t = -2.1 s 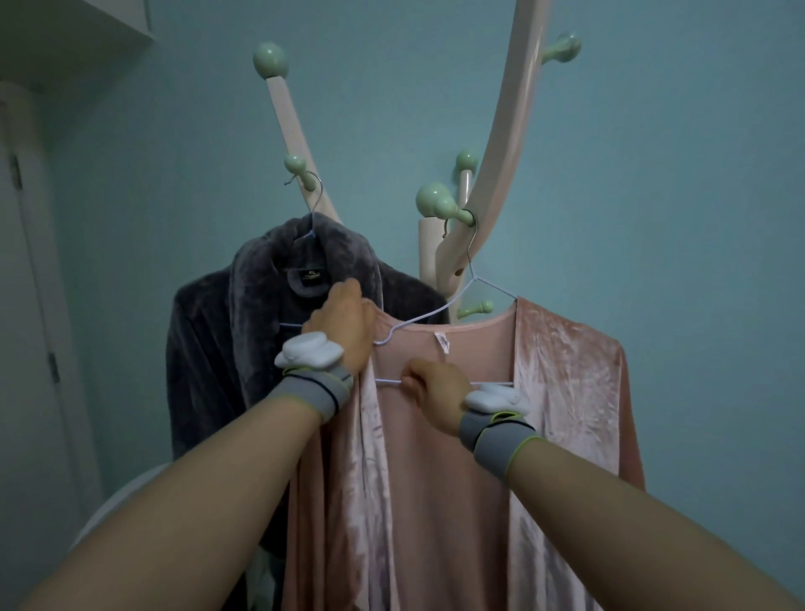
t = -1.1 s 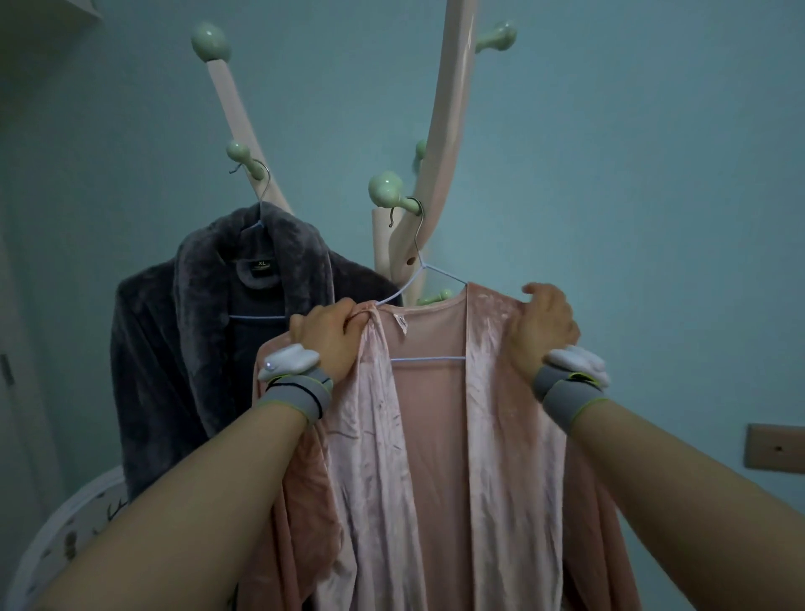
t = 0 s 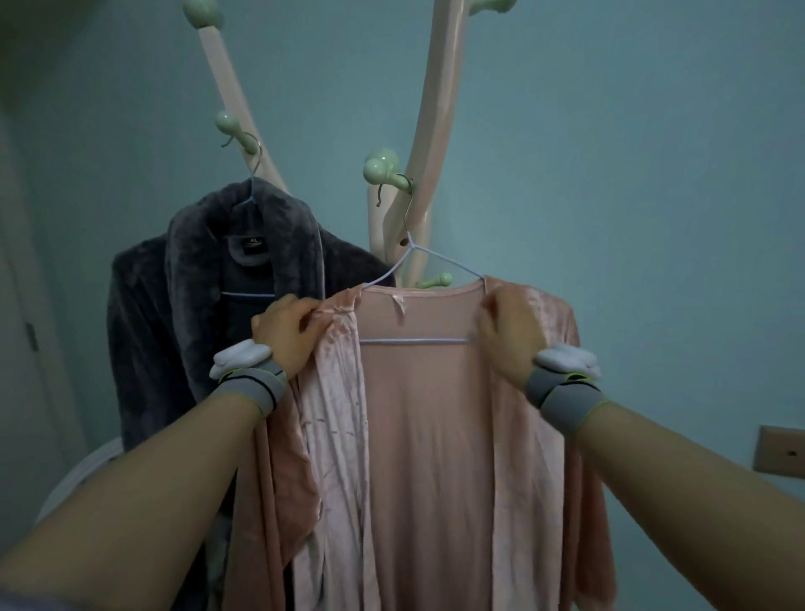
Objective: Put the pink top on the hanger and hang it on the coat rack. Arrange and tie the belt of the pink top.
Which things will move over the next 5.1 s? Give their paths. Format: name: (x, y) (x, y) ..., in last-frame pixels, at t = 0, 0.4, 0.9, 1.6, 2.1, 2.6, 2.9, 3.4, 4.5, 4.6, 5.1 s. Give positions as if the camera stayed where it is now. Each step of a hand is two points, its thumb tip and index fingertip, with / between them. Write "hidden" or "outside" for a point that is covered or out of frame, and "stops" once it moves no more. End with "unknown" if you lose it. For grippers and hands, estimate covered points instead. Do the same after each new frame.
pink velvet top: (421, 454) (414, 472) (426, 463) (417, 469) (379, 480) (378, 521) (397, 506) (412, 506) (427, 493) (427, 502) (439, 518)
pink fabric belt: hidden hidden hidden hidden outside (404, 521) (468, 487) (498, 525) outside outside (493, 550)
left hand: (325, 313)/(321, 304) (308, 308)/(312, 298) (309, 532)/(303, 507) (295, 529)/(281, 541) outside (434, 487)/(419, 516) outside/(437, 578) (460, 582)/outside (354, 564)/(348, 537) (388, 546)/(390, 531) (462, 591)/(455, 530)
right hand: (484, 306)/(486, 304) (373, 380)/(376, 391) (343, 549)/(373, 490) (408, 544)/(410, 547) (419, 548)/(431, 566) (424, 513)/(420, 546) (479, 460)/(480, 496) (512, 521)/(503, 516) (530, 528)/(526, 546) (526, 564)/(558, 589) (528, 483)/(524, 490)

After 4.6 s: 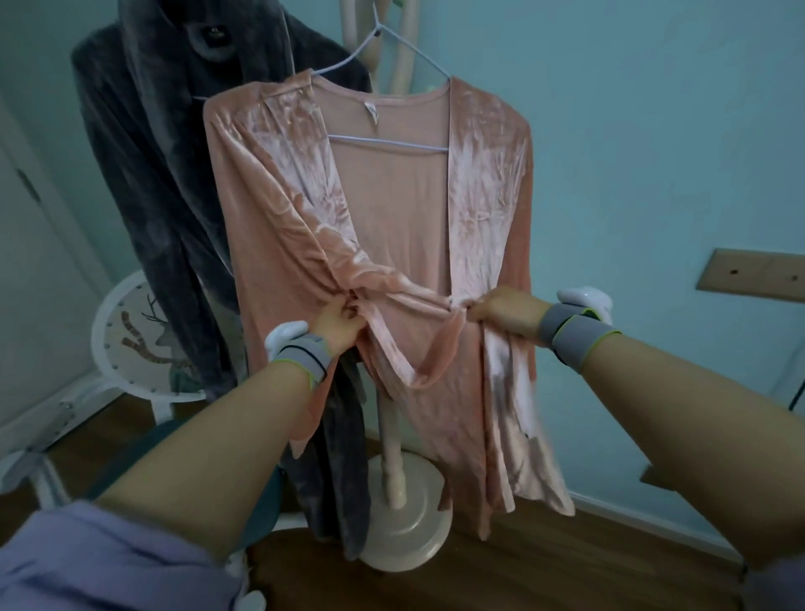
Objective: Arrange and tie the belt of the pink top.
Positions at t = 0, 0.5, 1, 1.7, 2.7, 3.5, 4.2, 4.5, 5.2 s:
pink velvet top: (390, 283) (396, 289) (380, 280) (390, 265) (398, 283) (394, 298) (388, 302) (378, 286) (398, 278)
pink fabric belt: (418, 375) (437, 310) (413, 356) (451, 317) (457, 465) (411, 350) (369, 331) (384, 395) (408, 332)
left hand: (361, 319)/(363, 313) (414, 341)/(415, 309) (371, 311)/(385, 306) (464, 311)/(452, 302) (414, 358)/(408, 366) (401, 340)/(398, 338) (376, 289)/(369, 296) (400, 369)/(405, 368) (379, 354)/(400, 350)
right hand: (463, 320)/(482, 330) (467, 257)/(459, 254) (481, 294)/(483, 298) (446, 266)/(448, 275) (439, 416)/(442, 416) (442, 455)/(452, 448) (406, 314)/(408, 338) (378, 361)/(380, 365) (408, 328)/(416, 332)

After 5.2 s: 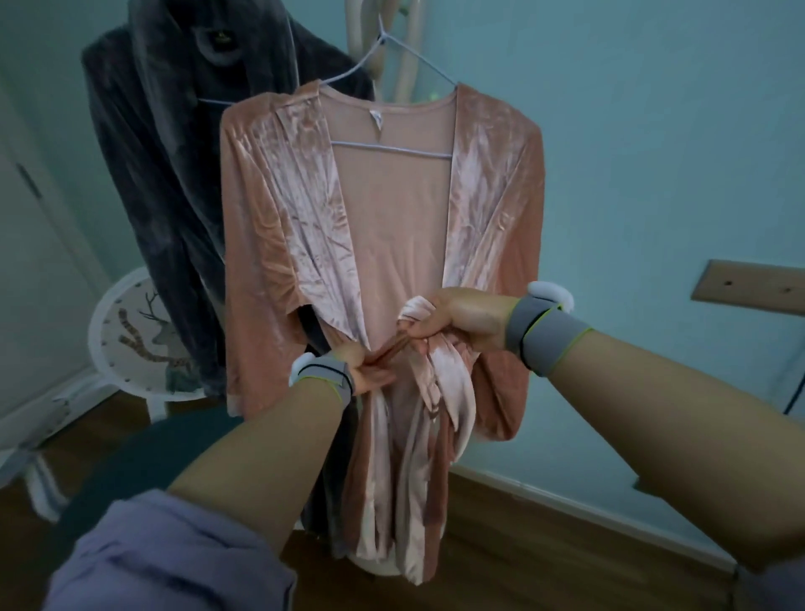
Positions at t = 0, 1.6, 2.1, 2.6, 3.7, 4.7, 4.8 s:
pink velvet top: (396, 283) (398, 291) (399, 285) (389, 290) (406, 284) (414, 286) (407, 278)
pink fabric belt: (405, 338) (408, 355) (429, 372) (374, 378) (446, 374) (434, 370) (428, 361)
left hand: (375, 359)/(396, 355) (426, 330)/(426, 339) (403, 381)/(405, 376) (376, 358)/(370, 375) (406, 354)/(409, 366) (415, 374)/(410, 390) (384, 369)/(382, 374)
right hand: (405, 334)/(413, 339) (407, 376)/(413, 384) (469, 272)/(483, 272) (412, 398)/(399, 392) (593, 317)/(582, 317) (487, 332)/(491, 339) (508, 322)/(511, 325)

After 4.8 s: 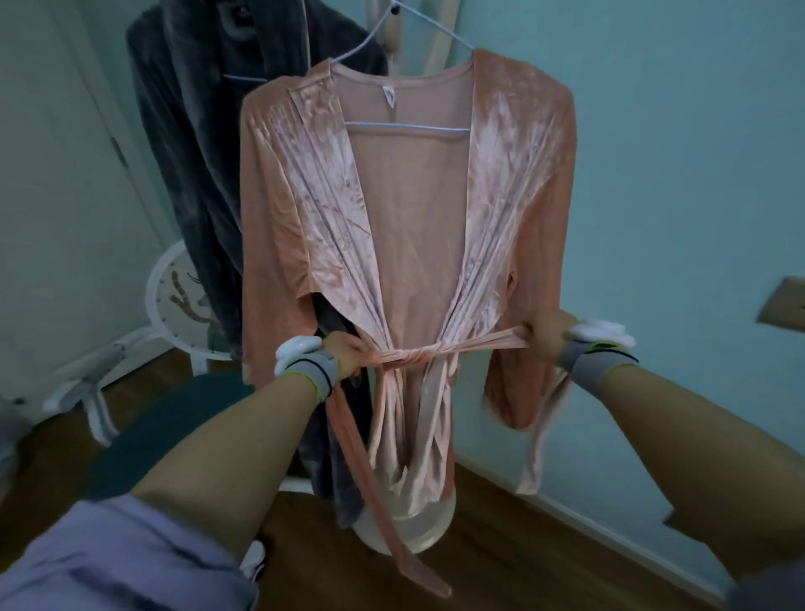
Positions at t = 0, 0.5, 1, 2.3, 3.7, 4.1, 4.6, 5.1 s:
pink velvet top: (409, 265) (400, 257) (400, 255) (418, 247) (420, 248) (422, 247) (413, 250) (421, 246)
pink fabric belt: (421, 353) (398, 361) (401, 364) (426, 325) (447, 314) (444, 324) stops
left hand: (375, 355)/(372, 360) (382, 346)/(361, 354) (390, 350)/(375, 369) (402, 320)/(418, 318) (441, 308)/(447, 327) (445, 328)/(456, 332) (443, 327)/(436, 327) (432, 327)/(432, 330)
right hand: (513, 322)/(520, 326) (428, 373)/(446, 392) (419, 374)/(434, 390) (472, 317)/(457, 296) (454, 310)/(463, 319) (441, 317)/(432, 340) (443, 311)/(437, 321) (454, 311)/(459, 316)

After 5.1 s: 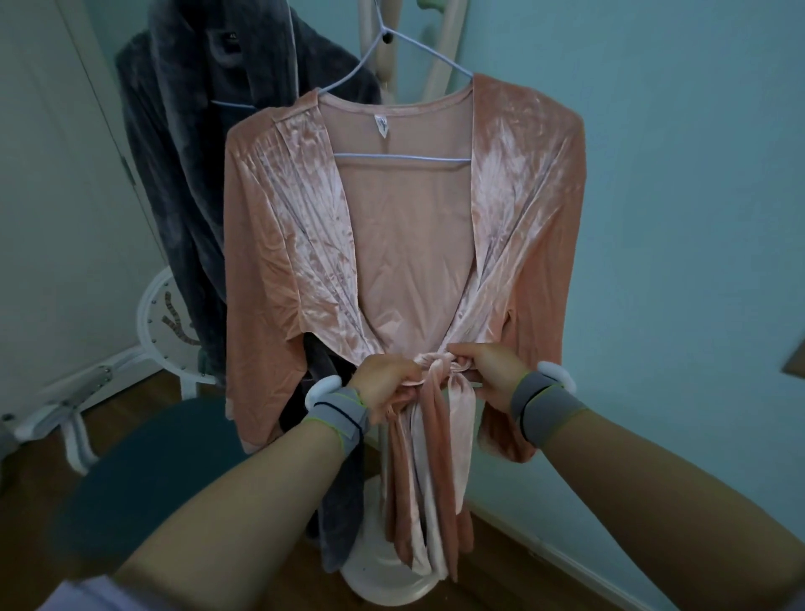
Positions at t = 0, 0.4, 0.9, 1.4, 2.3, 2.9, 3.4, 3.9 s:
pink fabric belt: (434, 370) (427, 381) (430, 382) (438, 383) (422, 388) (416, 383) (411, 364) (420, 389)
left hand: (419, 372)/(417, 377) (417, 359)/(416, 366) (415, 365)/(392, 370) (441, 389)/(430, 393) (427, 390)/(425, 386) (391, 373)/(383, 384) (368, 311)/(374, 325) (345, 343)/(336, 366)
right hand: (444, 353)/(448, 360) (433, 371)/(440, 378) (444, 362)/(449, 363) (429, 357)/(445, 368) (420, 376)/(453, 396) (458, 333)/(455, 347) (444, 294)/(461, 319) (472, 328)/(491, 339)

